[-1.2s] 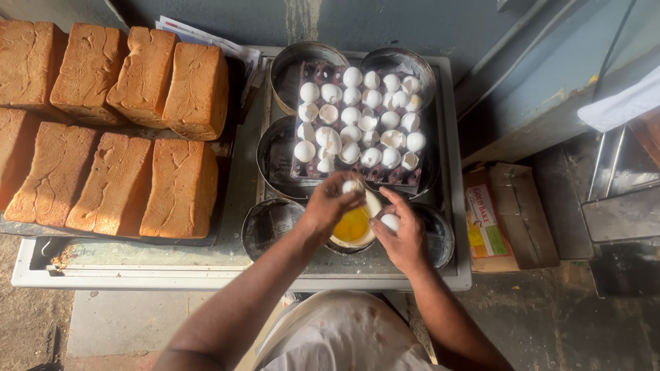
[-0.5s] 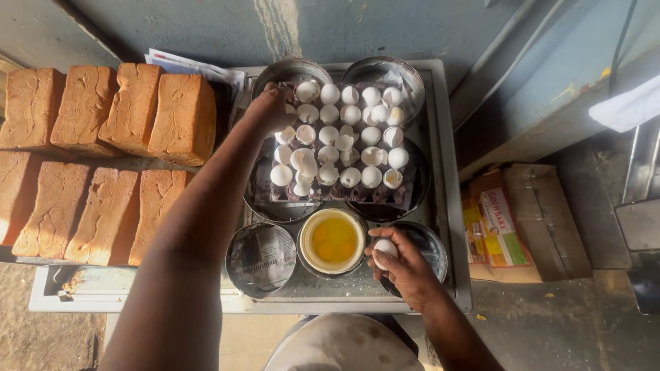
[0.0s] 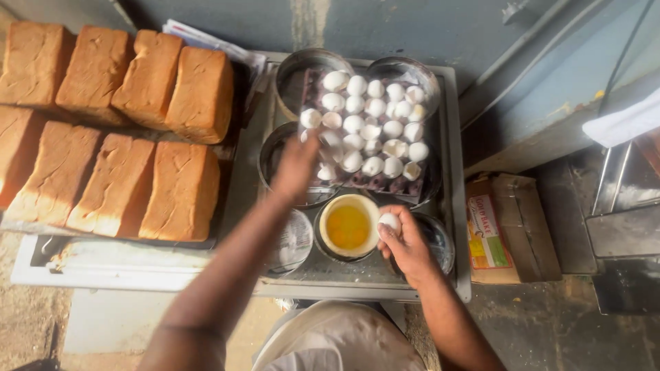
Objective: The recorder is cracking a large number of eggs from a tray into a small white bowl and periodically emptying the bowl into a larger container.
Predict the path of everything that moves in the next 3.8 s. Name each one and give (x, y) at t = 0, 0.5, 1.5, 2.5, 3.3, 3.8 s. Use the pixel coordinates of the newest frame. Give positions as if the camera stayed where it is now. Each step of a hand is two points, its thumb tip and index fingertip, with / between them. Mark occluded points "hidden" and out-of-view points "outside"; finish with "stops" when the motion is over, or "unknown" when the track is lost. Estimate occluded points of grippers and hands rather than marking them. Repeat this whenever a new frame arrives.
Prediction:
white egg: (389, 224) (375, 213) (377, 236) (449, 269) (353, 227) (354, 229)
white egg: (328, 144) (350, 216) (350, 215) (309, 103) stops
left hand: (315, 137)/(325, 132) (346, 201)/(357, 198) (359, 219)/(362, 206) (326, 207)/(321, 185) (355, 238)/(358, 219) (348, 240)/(356, 218)
right hand: (383, 226)/(381, 215) (376, 212)/(374, 193) (362, 231)/(367, 204) (446, 265)/(452, 250) (363, 228)/(359, 222) (366, 241)/(365, 218)

